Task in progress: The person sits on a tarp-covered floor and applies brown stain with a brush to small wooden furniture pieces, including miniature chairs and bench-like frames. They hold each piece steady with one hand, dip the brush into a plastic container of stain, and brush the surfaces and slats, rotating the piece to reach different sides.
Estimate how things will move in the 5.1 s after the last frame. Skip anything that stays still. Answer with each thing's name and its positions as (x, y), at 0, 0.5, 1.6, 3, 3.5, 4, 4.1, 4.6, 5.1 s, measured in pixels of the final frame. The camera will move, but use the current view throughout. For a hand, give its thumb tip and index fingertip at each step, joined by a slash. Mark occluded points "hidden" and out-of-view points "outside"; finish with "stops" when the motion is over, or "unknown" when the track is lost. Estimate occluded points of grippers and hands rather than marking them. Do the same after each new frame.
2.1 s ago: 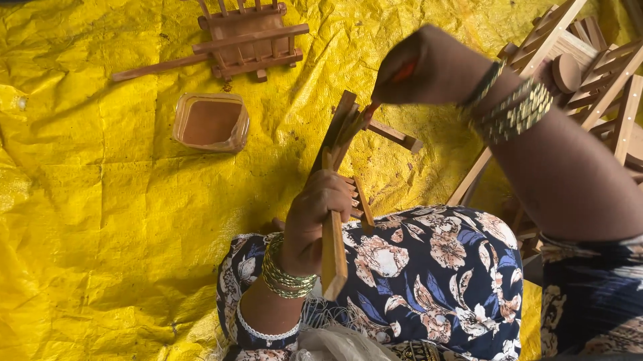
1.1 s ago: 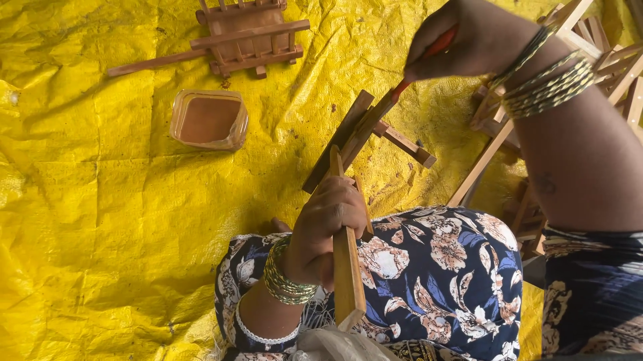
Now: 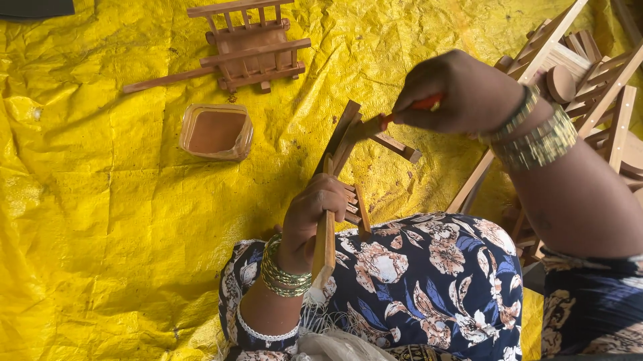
miniature wooden cart with long handle: (339, 152) (332, 156) (368, 139) (354, 169) (367, 170) (374, 170) (379, 168) (379, 166) (381, 156)
orange-handled paintbrush: (387, 119) (388, 165) (391, 159) (392, 152) (406, 158) (413, 156) (426, 164) (406, 165) (403, 157)
left hand: (322, 247)/(339, 217) (319, 232)/(337, 205) (364, 188)/(360, 169) (335, 247)/(336, 237) (361, 272)/(358, 246) (379, 260)/(372, 238) (386, 253)/(377, 234) (374, 232)/(370, 216) (372, 216)/(366, 194)
right hand: (403, 119)/(400, 114) (408, 192)/(398, 183) (408, 181)/(398, 173) (402, 167)/(400, 159) (425, 168)/(419, 163) (428, 168)/(424, 161) (442, 176)/(441, 170) (416, 188)/(414, 180) (417, 189)/(410, 181)

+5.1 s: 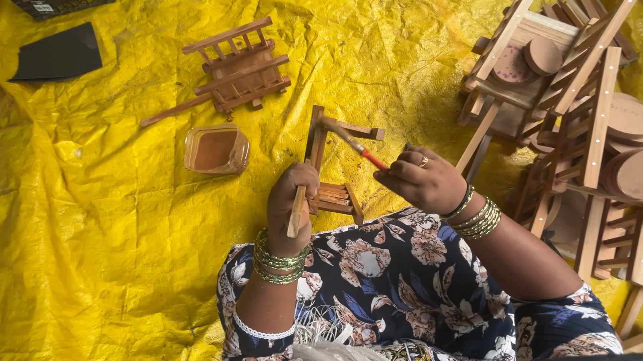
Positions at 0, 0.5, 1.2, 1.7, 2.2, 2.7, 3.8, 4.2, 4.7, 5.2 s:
miniature wooden cart with long handle: (315, 155) (319, 154) (320, 153) (309, 152) (307, 169) (302, 159) (263, 172) (272, 177) stops
orange-handled paintbrush: (366, 153) (366, 153) (379, 122) (350, 127) (338, 172) (336, 189) (300, 179) (326, 154) (311, 155) (315, 149)
left hand: (304, 211)/(314, 192) (313, 210)/(320, 194) (315, 218)/(328, 199) (299, 206)/(317, 191) (273, 200)/(291, 174) (222, 195)/(249, 169) (163, 203)/(180, 189) (180, 201)/(203, 192) (192, 187)/(215, 186) (207, 181)/(228, 185)
right hand: (385, 182)/(373, 176) (382, 176)/(377, 162) (388, 126)/(384, 125) (362, 145)/(357, 137) (357, 188)/(351, 181) (353, 194)/(345, 188) (323, 181)/(314, 178) (346, 168)/(340, 164) (324, 175)/(318, 164) (325, 167)/(323, 158)

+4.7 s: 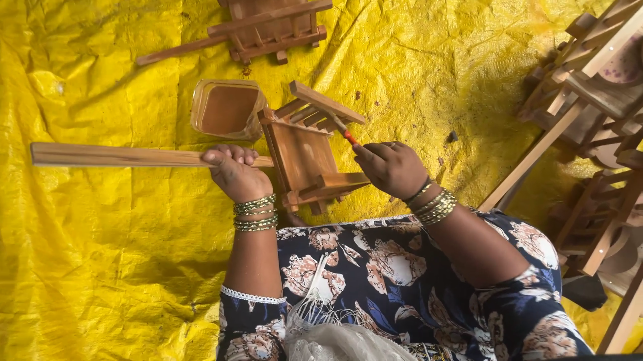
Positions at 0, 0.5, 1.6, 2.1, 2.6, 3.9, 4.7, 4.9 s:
orange-handled paintbrush: (348, 135) (354, 129) (320, 123) (320, 115) (335, 130) (336, 123) (343, 128) (345, 137)
left hand: (205, 159)/(229, 156) (224, 155)/(246, 159) (251, 151)/(271, 149) (251, 151)/(271, 149) (247, 151)/(267, 151) (262, 148)/(280, 149) (224, 142)/(250, 156) (218, 141)/(243, 154)
right hand: (358, 161)/(355, 147) (363, 152)/(362, 142) (328, 135)/(328, 130) (321, 127)/(321, 122) (342, 154)/(340, 140) (325, 118)/(335, 125) (357, 150)/(348, 140) (357, 160)/(350, 151)

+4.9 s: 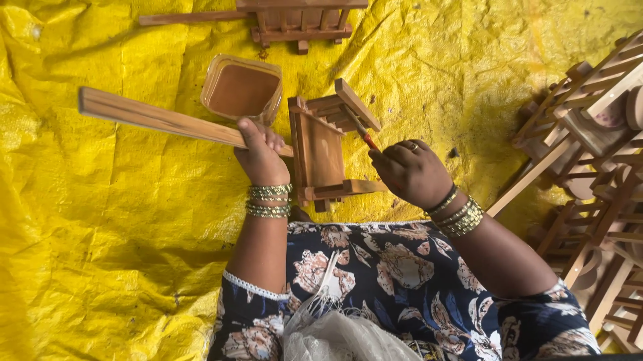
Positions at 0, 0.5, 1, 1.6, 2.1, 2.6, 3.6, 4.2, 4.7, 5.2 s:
miniature wooden cart with long handle: (318, 152) (304, 158) stops
orange-handled paintbrush: (368, 137) (375, 85) (278, 78) (284, 70) (293, 74) (302, 69) (294, 74) (386, 102) (340, 141) (337, 148)
left hand: (240, 122)/(260, 139) (203, 133)/(220, 146) (217, 135)/(233, 155) (229, 128)/(233, 138) (243, 127)/(239, 135) (243, 127)/(238, 135) (249, 124)/(243, 134) (229, 123)/(247, 133) (240, 124)/(258, 143) (233, 125)/(250, 142)
right hand: (377, 162)/(371, 152) (397, 106)/(398, 98) (282, 77)/(281, 71) (296, 60)/(293, 58) (300, 62)/(300, 62) (313, 61)/(313, 59) (312, 77)/(306, 68) (417, 116)/(412, 108) (362, 162)/(352, 149) (358, 167)/(348, 157)

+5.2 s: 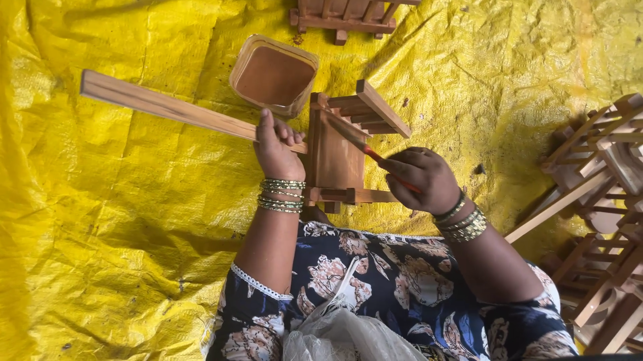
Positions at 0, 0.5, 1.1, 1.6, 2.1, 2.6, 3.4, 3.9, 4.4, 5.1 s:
miniature wooden cart with long handle: (335, 153) (335, 154) (333, 155) (332, 154) (332, 155) (323, 156) stops
orange-handled paintbrush: (370, 151) (372, 152) (365, 142) (375, 147) (368, 151) (374, 152) (371, 152) (362, 154) (382, 147) (383, 148)
left hand: (262, 113)/(276, 133) (259, 112)/(274, 135) (252, 110)/(267, 134) (247, 112)/(261, 135) (246, 111)/(261, 134) (225, 111)/(243, 131) stops
right hand: (388, 175)/(380, 163) (390, 177)/(383, 163) (379, 164)/(375, 149) (384, 168)/(381, 153) (383, 174)/(378, 159) (386, 180)/(380, 164) (384, 170)/(380, 157) (374, 175)/(370, 161) (386, 169)/(385, 158) (384, 170)/(385, 156)

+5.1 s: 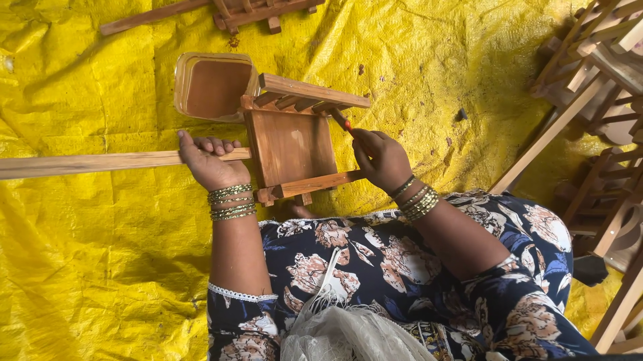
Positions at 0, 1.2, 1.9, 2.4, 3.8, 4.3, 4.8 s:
orange-handled paintbrush: (347, 124) (311, 123) (290, 136) (283, 122) (368, 124) (376, 126) (369, 125)
left hand: (177, 135)/(203, 149) (193, 129)/(213, 144) (200, 123)/(219, 141) (200, 121)/(220, 140) (191, 128)/(206, 142) (178, 131)/(201, 143) (174, 133)/(198, 146)
right hand: (354, 147)/(352, 132) (329, 142)/(322, 127) (311, 150)/(298, 142) (307, 144)/(291, 138) (369, 139)/(370, 126) (373, 142)/(377, 130) (369, 142)/(371, 128)

